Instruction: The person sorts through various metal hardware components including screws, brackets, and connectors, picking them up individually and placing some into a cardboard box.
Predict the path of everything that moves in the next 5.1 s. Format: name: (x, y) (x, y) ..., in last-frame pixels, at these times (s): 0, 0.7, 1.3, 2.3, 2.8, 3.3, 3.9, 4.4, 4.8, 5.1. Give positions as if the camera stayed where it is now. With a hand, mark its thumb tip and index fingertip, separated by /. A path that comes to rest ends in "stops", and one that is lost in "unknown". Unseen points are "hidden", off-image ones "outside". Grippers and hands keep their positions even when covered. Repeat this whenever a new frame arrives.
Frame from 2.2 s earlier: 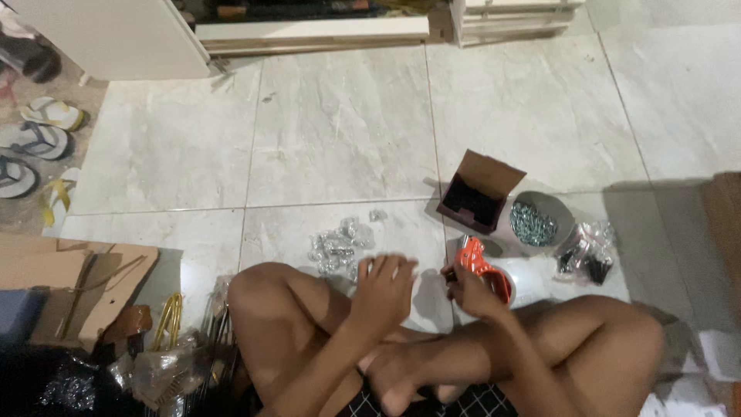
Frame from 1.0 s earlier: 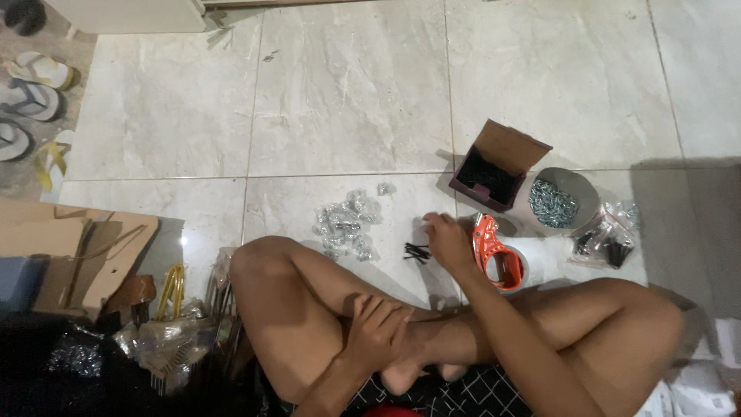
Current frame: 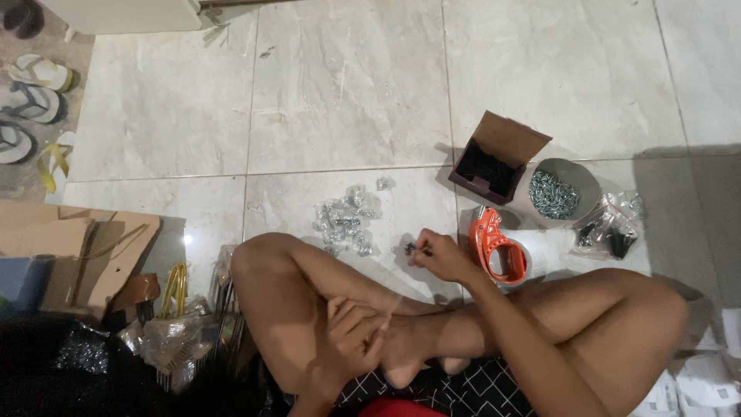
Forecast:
orange tape dispenser: (497, 249) (497, 249) (497, 249) (497, 249) (497, 249) (497, 249) (482, 233) (473, 242) (460, 252) (464, 253)
bunch of black screws: (416, 249) (421, 263) (409, 267) (413, 260) (409, 257) (412, 259) (415, 262) (408, 250) (401, 239) (401, 243)
left hand: (381, 318)/(386, 327) (374, 323)/(379, 325) (372, 350)/(376, 352) (356, 211)/(348, 223) (371, 221)/(355, 211) (453, 273)/(453, 239) (414, 248)/(421, 257) (415, 240)/(411, 215) (408, 247)/(409, 225) (414, 256)/(410, 232)
right hand: (413, 256)/(420, 252) (409, 279)/(412, 267) (408, 273)/(408, 262) (402, 271)/(415, 263) (406, 277)/(410, 231) (455, 241)/(484, 205) (465, 250)/(501, 213) (480, 246)/(481, 213) (461, 258)/(447, 227) (469, 258)/(451, 227)

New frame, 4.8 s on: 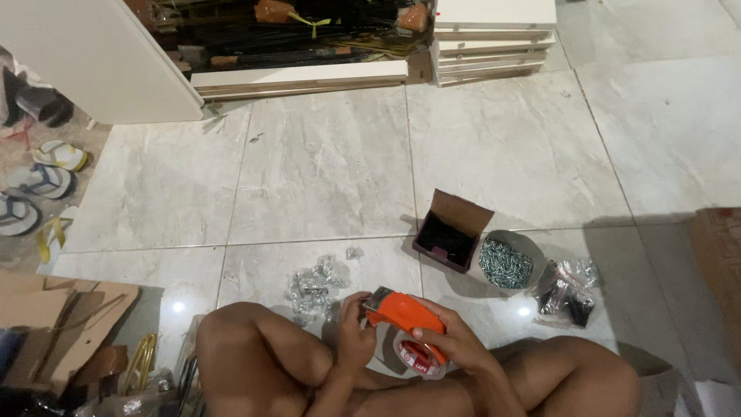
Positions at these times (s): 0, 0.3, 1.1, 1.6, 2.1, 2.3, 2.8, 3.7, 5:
orange tape dispenser: (411, 324) (414, 326) (405, 347) (400, 335) (408, 328) (410, 327) (461, 315) stops
bunch of black screws: (364, 310) (365, 314) (326, 314) (334, 303) (349, 308) (326, 296) (353, 300) hidden (314, 298)
left hand: (371, 318)/(372, 297) (378, 327)/(374, 303) (339, 307)/(339, 287) (319, 291)/(326, 293) (347, 308)/(353, 282) (316, 289)/(326, 291) (334, 286)/(349, 284) (356, 348)/(367, 300) (396, 351)/(391, 331)
right hand: (412, 330)/(403, 299) (419, 331)/(407, 299) (421, 360)/(403, 322) (403, 357)/(395, 312) (413, 358)/(409, 306) (408, 366)/(403, 311) (446, 343)/(446, 297) (353, 337)/(383, 289) (431, 250)/(437, 242)

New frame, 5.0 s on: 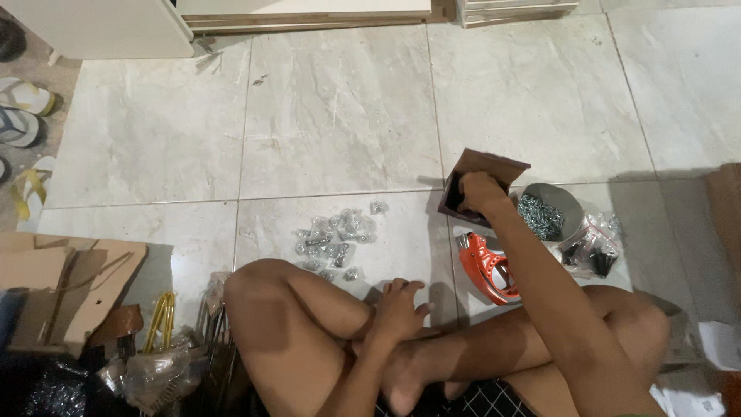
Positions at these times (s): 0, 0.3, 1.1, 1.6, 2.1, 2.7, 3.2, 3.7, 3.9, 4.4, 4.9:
bunch of black screws: hidden hidden (414, 274) (401, 268) (400, 268) (413, 276) (398, 278) (394, 271) (388, 273) (385, 274) (406, 269)
left hand: (430, 304)/(422, 285) (431, 283)/(424, 271) (401, 255)/(428, 258) (383, 252)/(396, 255) (382, 248)/(394, 246) (391, 253)/(416, 256) (387, 253)/(402, 263) (380, 254)/(392, 251) (379, 259)/(388, 256) (388, 269)/(386, 253) (390, 246)/(408, 245)
right hand: (460, 204)/(464, 196) (462, 202)/(469, 193) (417, 279)/(418, 269) (465, 199)/(469, 180) (467, 190)/(470, 183) (425, 269)/(429, 260) (447, 250)/(444, 246) (457, 309)/(457, 309) (446, 306)/(446, 299) (409, 261)/(405, 250) (415, 276)/(412, 263)

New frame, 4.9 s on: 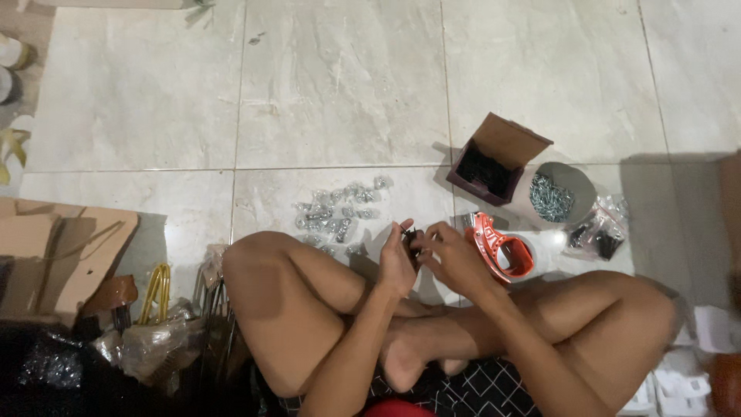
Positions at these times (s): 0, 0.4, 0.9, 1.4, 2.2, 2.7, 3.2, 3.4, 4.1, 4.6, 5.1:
left hand: (393, 221)/(412, 220) (387, 223)/(408, 225) (387, 234)/(400, 236) (391, 224)/(405, 232) (400, 227)/(402, 222) (416, 233)/(404, 221) (423, 241)/(412, 210) (420, 239)/(417, 213) (405, 226)/(412, 208) (399, 222)/(415, 211) (406, 229)/(416, 222)
right hand: (419, 252)/(416, 239) (420, 261)/(418, 266) (427, 245)/(425, 241) (422, 273)/(419, 229) (417, 258)/(413, 230) (423, 247)/(426, 238) (420, 247)/(425, 245) (429, 243)/(432, 248) (430, 237)/(429, 242) (421, 237)/(424, 243) (428, 243)/(427, 250)

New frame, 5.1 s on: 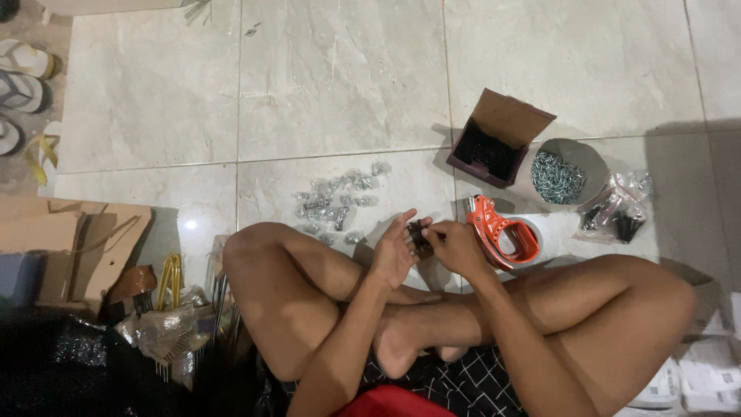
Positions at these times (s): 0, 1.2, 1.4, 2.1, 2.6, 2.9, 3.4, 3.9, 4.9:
orange tape dispenser: (504, 234) (504, 234) (504, 234) (493, 226) (470, 235) (498, 231) (471, 245) (473, 238) (506, 242)
bunch of black screws: (418, 235) (424, 235) (423, 236) (402, 240) (415, 233) (428, 218) (417, 220) stops
left hand: (402, 218)/(414, 211) (406, 217)/(426, 210) (407, 216)/(429, 213) (388, 217)/(405, 224) (414, 237)/(414, 228) (429, 229)/(437, 217) (421, 206)/(429, 199) (362, 172)/(359, 173) (389, 118)/(388, 119)
right hand: (424, 232)/(425, 239) (424, 225)/(425, 224) (427, 223)/(426, 222) (466, 247)/(477, 211) (472, 249)/(473, 208) (508, 245)/(512, 207) (475, 279)/(476, 218) (475, 282)/(482, 230) (419, 224)/(410, 216)

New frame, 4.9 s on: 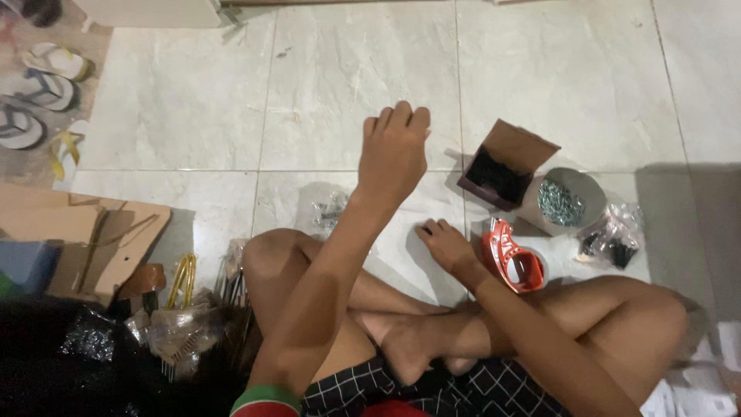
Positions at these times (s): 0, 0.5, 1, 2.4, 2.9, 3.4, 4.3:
bunch of black screws: (426, 229) (452, 233) (481, 236) (431, 236) (425, 240) (440, 245) (422, 241)
left hand: (421, 129)/(420, 130) (438, 194)/(436, 198) (409, 291)/(418, 298) (416, 297)/(424, 299) (431, 306)/(436, 296) (417, 289)/(415, 284) (428, 260)/(423, 250)
right hand: (427, 238)/(419, 230) (439, 238)/(441, 231) (473, 241)/(468, 227) (432, 231)/(433, 233) (427, 249)/(423, 234) (434, 251)/(425, 246) (423, 242)/(419, 243)

